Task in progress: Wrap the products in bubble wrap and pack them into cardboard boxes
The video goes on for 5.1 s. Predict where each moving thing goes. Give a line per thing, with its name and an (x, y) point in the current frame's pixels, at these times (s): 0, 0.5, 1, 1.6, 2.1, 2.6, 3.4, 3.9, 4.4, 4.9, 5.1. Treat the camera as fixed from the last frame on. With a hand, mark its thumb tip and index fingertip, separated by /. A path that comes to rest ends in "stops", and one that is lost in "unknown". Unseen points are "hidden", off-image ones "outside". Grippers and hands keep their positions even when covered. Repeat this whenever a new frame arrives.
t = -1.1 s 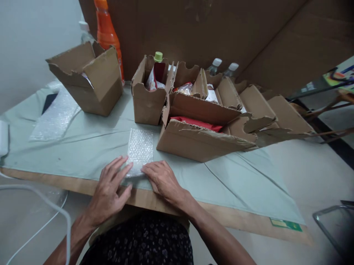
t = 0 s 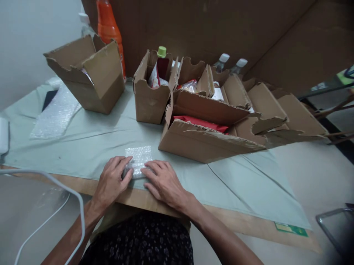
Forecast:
small bubble wrap piece: (138, 161) (135, 174) (190, 199) (205, 114) (179, 129) (179, 129) (133, 154) (115, 140) (108, 112) (115, 101) (119, 87)
cardboard box of red snack bags: (206, 135) (206, 135) (206, 135) (207, 137) (208, 131) (199, 136) (168, 174) (142, 170) (117, 136) (110, 120) (113, 104)
left hand: (130, 167)/(132, 157) (136, 175)/(127, 157) (165, 182)/(167, 152) (172, 145)/(174, 142) (170, 146)/(172, 130) (185, 143)/(174, 125) (142, 169)/(136, 152) (110, 181)/(107, 161) unknown
right hand: (145, 179)/(141, 170) (147, 181)/(144, 174) (194, 196)/(195, 194) (221, 113)/(210, 112) (199, 123)/(183, 120) (224, 154)/(221, 144) (183, 219)/(190, 195) (164, 192)/(166, 164) (140, 168)/(139, 144) (137, 162)/(138, 138) (136, 149)/(139, 126)

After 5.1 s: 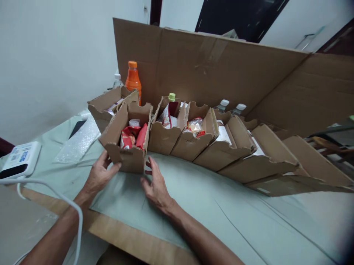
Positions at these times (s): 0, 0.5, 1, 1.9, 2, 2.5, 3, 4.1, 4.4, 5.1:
small bubble wrap piece: (134, 123) (143, 109) stops
cardboard box of red snack bags: (129, 140) (136, 123) (137, 119) stops
cardboard box of white tissue packs: (110, 105) (110, 105) (110, 105) (105, 115) (98, 123) (134, 187) (159, 181) (202, 167) stops
left hand: (120, 162)/(116, 154) (135, 151)/(121, 138) (128, 165)/(121, 153) (95, 173)/(86, 162) (78, 177)/(66, 166) (88, 198)/(86, 177) (147, 195)/(137, 170) (122, 192)/(125, 180) (108, 196)/(115, 187) (78, 187)/(98, 176)
right hand: (142, 181)/(148, 158) (144, 182)/(140, 167) (143, 182)/(138, 172) (106, 122)/(106, 123) (101, 133)/(102, 134) (196, 182)/(190, 172) (195, 213)/(204, 187) (201, 207)/(201, 196) (112, 171)/(104, 173) (92, 149)/(87, 151)

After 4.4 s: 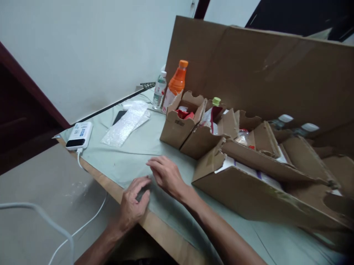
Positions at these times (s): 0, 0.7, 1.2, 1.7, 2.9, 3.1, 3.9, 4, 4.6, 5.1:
long bubble wrap sheet: (125, 124) (129, 130) (202, 221) (213, 229) (237, 251) (236, 257) (234, 251) (226, 245) (213, 236) (218, 239)
left hand: (147, 188)/(153, 181) (125, 173)/(139, 167) (166, 193)/(159, 187) (181, 211)/(167, 193) (214, 244)/(214, 241) (213, 237)/(213, 238) (205, 238)/(207, 239) (201, 234)/(204, 233) (188, 225)/(195, 227) (195, 230)/(200, 228)
right hand: (152, 166)/(145, 166) (143, 142)/(138, 142) (278, 249)/(246, 229) (268, 258)/(260, 231) outside outside (257, 261)/(253, 248) (227, 242)/(227, 227) (208, 215)/(209, 213) (220, 222)/(218, 217)

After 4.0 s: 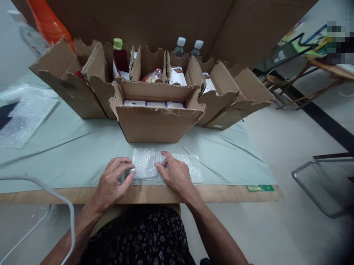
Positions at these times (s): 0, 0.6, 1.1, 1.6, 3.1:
long bubble wrap sheet: (158, 165) (151, 165) (154, 164) (150, 168) (158, 169)
left hand: (133, 171)/(136, 168) (127, 171)/(132, 169) (134, 170)/(138, 166) (135, 172)/(139, 162) (130, 167)/(127, 151)
right hand: (159, 162)/(160, 153) (146, 154)/(148, 152) (155, 153)/(153, 150) (147, 164)/(145, 160) (187, 176)/(183, 162)

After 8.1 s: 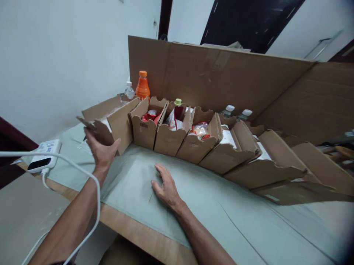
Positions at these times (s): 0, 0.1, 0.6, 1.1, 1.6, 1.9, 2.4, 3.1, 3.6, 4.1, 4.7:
long bubble wrap sheet: hidden (116, 115) (127, 111) hidden hidden hidden hidden hidden hidden hidden hidden
right hand: (154, 181)/(153, 165) (154, 181)/(153, 166) (154, 180)/(151, 170) (149, 186)/(147, 179) (203, 248)/(198, 233) (199, 244)/(195, 229) (199, 245)/(195, 232) (202, 248)/(197, 234) (229, 236)/(226, 220) (242, 245)/(244, 224) (250, 258)/(249, 235)

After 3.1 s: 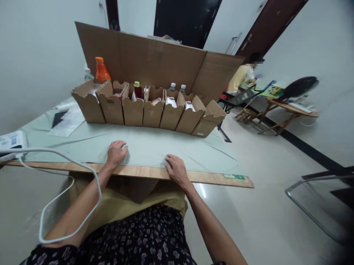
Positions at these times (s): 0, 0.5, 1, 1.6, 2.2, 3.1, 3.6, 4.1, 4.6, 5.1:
cardboard box of assorted snacks: (210, 119) (210, 119) (210, 119) (210, 119) (213, 117) (211, 143) (206, 146) (210, 131) (213, 117) (212, 113)
left hand: (129, 144)/(127, 139) (144, 148)/(144, 141) (150, 157)/(156, 143) (148, 158)/(155, 145) (168, 167)/(174, 156) (190, 162)/(193, 148) unknown
right hand: (166, 163)/(163, 159) (179, 152)/(177, 146) (189, 159)/(189, 149) (192, 162)/(191, 152) (220, 122)/(219, 115) (237, 133)/(228, 135) (231, 143)/(222, 141) unknown

